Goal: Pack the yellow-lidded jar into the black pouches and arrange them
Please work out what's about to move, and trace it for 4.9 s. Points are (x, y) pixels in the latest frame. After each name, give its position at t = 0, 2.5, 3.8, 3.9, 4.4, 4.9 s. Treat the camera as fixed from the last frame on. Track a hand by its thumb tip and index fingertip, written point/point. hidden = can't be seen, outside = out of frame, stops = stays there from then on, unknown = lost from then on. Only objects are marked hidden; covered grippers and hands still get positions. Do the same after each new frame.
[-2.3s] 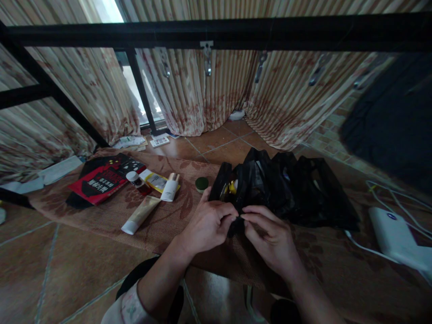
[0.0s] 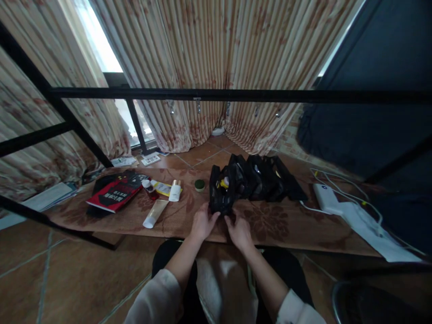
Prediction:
right hand: (228, 215)/(231, 210) (228, 211)/(229, 213) (230, 208)/(228, 214) (230, 207)/(229, 215) (229, 207)/(229, 210) (233, 206)/(231, 202)

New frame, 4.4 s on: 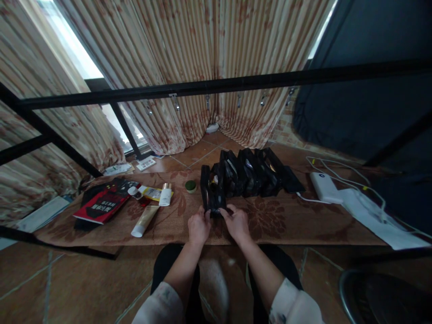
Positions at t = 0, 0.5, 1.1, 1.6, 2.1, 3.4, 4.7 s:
right hand: (220, 208)/(221, 210) (224, 207)/(222, 202) (224, 205)/(223, 215) (224, 205)/(222, 210) (226, 204)/(224, 200) (227, 205)/(228, 201) (226, 198)/(227, 210)

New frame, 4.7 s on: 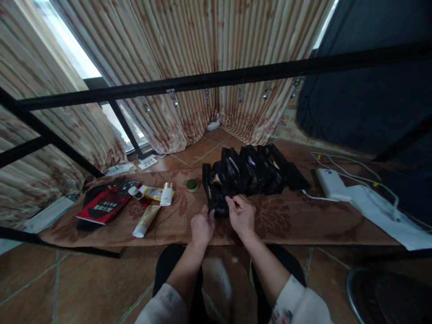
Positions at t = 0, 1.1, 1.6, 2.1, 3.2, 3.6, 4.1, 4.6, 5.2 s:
left hand: (211, 211)/(210, 212) (214, 212)/(210, 212) (217, 210)/(208, 202) (216, 200)/(211, 201) (213, 199)/(211, 211) (217, 202)/(211, 211) (218, 210)/(209, 206) (215, 207)/(212, 206) (212, 205)/(212, 213)
right hand: (228, 197)/(230, 210) (245, 198)/(238, 197) (256, 194)/(245, 198) (254, 195)/(246, 201) (244, 197)/(240, 202) (243, 198)/(239, 203) (240, 201)/(239, 204) (231, 208)/(229, 204) (230, 208)/(228, 205)

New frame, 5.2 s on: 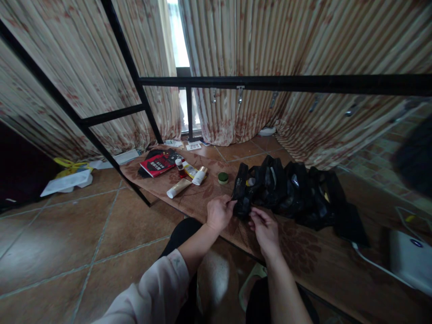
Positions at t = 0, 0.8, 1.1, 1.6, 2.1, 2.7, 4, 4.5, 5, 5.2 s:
left hand: (234, 200)/(231, 208) (235, 210)/(232, 206) (234, 206)/(231, 207) (240, 215)/(233, 207) (235, 211)/(233, 211) (237, 215)/(235, 206) (236, 210)/(230, 213) stops
right hand: (250, 211)/(249, 208) (249, 213)/(248, 211) (249, 213)/(248, 211) (249, 213)/(247, 211) (248, 213)/(247, 211) (249, 214)/(248, 212) (250, 212)/(250, 209) (235, 210)/(231, 200) (239, 203)/(237, 206) (237, 204)/(235, 205)

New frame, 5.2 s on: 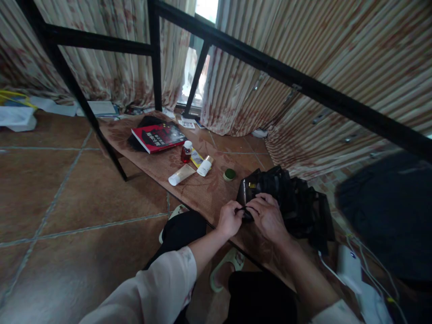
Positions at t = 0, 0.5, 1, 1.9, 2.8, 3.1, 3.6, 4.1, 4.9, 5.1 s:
black mesh zip pouch: (250, 191) (250, 190) (249, 192) (249, 191) (255, 194) (254, 194) (253, 187) (255, 183) stops
left hand: (240, 212)/(244, 212) (241, 211)/(244, 212) (237, 213)/(241, 214) (233, 212)/(237, 213) (229, 218)/(234, 201) (241, 222)/(244, 193) (244, 207)/(247, 181) (244, 204)/(250, 176) (247, 183)/(247, 177) (248, 183)/(247, 177)
right hand: (248, 208)/(244, 207) (244, 207)/(244, 212) (244, 207)/(244, 211) (243, 208)/(238, 213) (261, 232)/(260, 224) (249, 222)/(254, 208) (246, 211)/(258, 197) (251, 209)/(253, 202) (252, 176)/(253, 171) unknown

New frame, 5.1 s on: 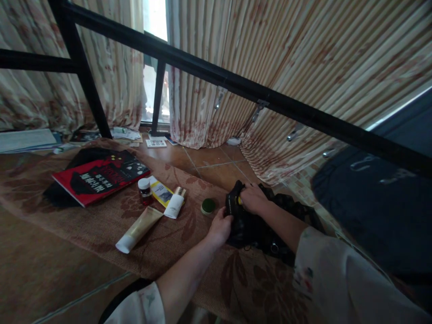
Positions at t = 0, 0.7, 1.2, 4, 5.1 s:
black mesh zip pouch: (238, 214) (242, 213) (240, 216) hidden (242, 206)
left hand: (233, 217)/(231, 206) (231, 203)/(235, 202) (234, 203)/(235, 201) unknown

